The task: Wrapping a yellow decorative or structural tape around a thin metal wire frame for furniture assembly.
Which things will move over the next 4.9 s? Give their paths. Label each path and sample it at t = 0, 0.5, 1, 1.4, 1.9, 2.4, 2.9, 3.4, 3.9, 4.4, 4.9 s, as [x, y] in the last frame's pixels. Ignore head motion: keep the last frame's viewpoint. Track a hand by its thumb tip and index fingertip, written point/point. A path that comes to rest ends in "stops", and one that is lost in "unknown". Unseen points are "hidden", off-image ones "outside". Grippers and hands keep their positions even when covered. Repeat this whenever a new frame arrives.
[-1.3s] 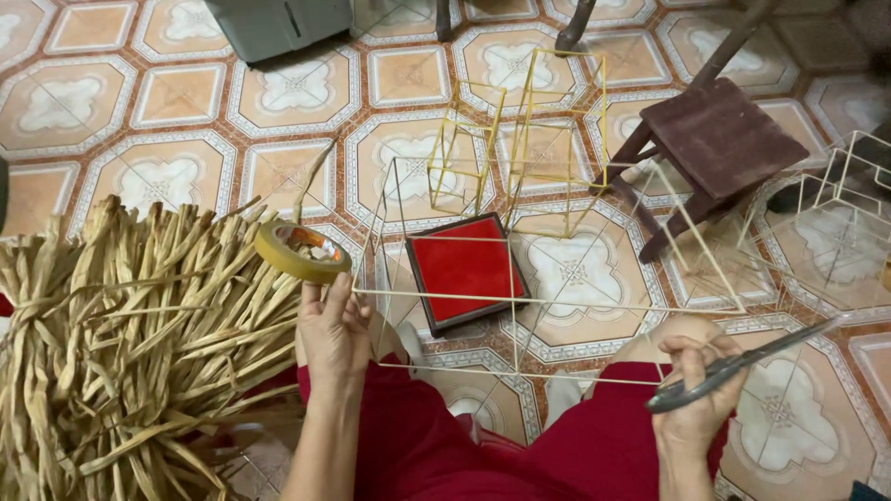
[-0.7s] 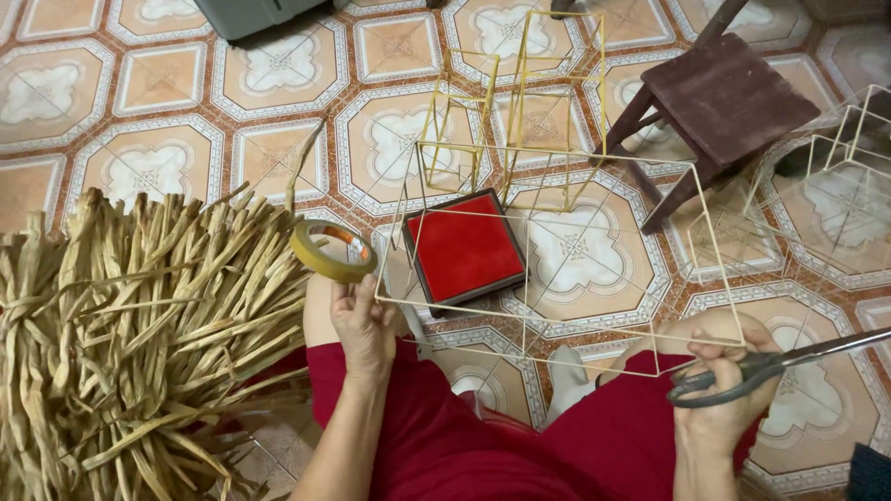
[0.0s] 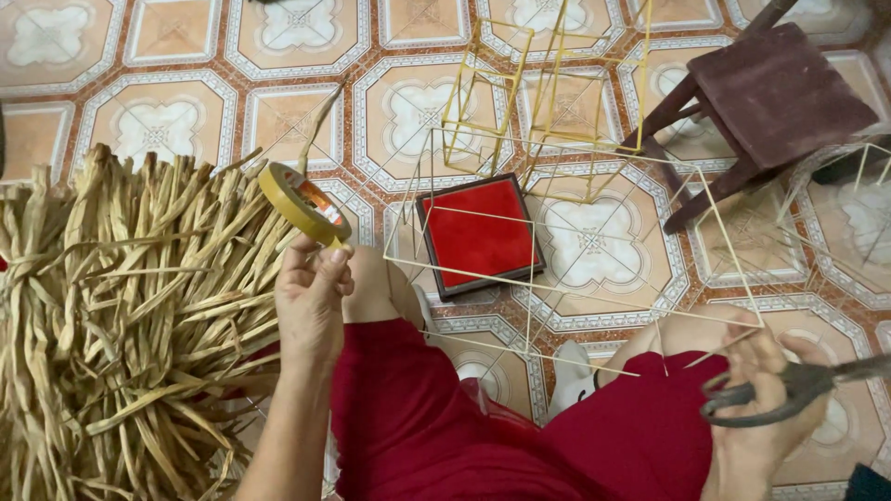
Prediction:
yellow tape roll: [305, 205] [541, 373] [472, 303] [476, 289] [672, 318] [775, 319] [763, 301] [758, 308] [751, 306] [690, 330] [490, 369]
large black scissors: [807, 383] [648, 332] [557, 293] [554, 283] [778, 314] [807, 317] [778, 290] [776, 301] [786, 307] [748, 329] [521, 352]
white wire frame: [564, 253] [551, 248] [540, 241] [553, 237] [536, 235] [532, 238] [536, 241] [558, 243] [531, 248] [581, 295] [531, 316]
left hand: [339, 253]/[326, 230] [467, 404]/[498, 371] [366, 252]/[356, 248] [381, 249]/[381, 241] [372, 252]/[384, 247] [359, 248]/[371, 249] [479, 276]/[499, 252] [583, 295]/[608, 250] [697, 305]/[701, 288] [640, 343]/[625, 330] [469, 362]/[463, 354]
right hand: [748, 364]/[781, 338] [596, 361]/[589, 292] [510, 319]/[506, 281] [508, 305]/[505, 268] [711, 324]/[704, 286] [758, 326]/[793, 287] [740, 301]/[780, 274] [736, 309]/[781, 290] [743, 319]/[782, 303] [702, 352]/[716, 306] [494, 384]/[502, 330]

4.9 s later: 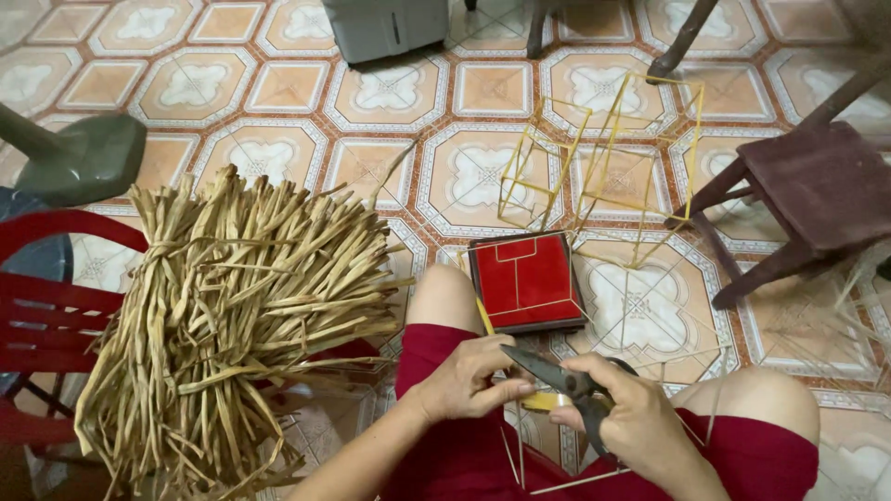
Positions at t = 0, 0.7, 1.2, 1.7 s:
yellow tape roll: [546, 399] [539, 377] [801, 354] [744, 338]
large black scissors: [578, 388] [565, 367] [878, 337] [810, 318]
left hand: [527, 388]/[521, 380] [490, 376]/[491, 368] [475, 359]/[471, 359] [472, 351]/[472, 356]
right hand: [548, 414]/[561, 365] [540, 399]/[546, 361] [809, 358]/[806, 323] [760, 329]/[764, 307]

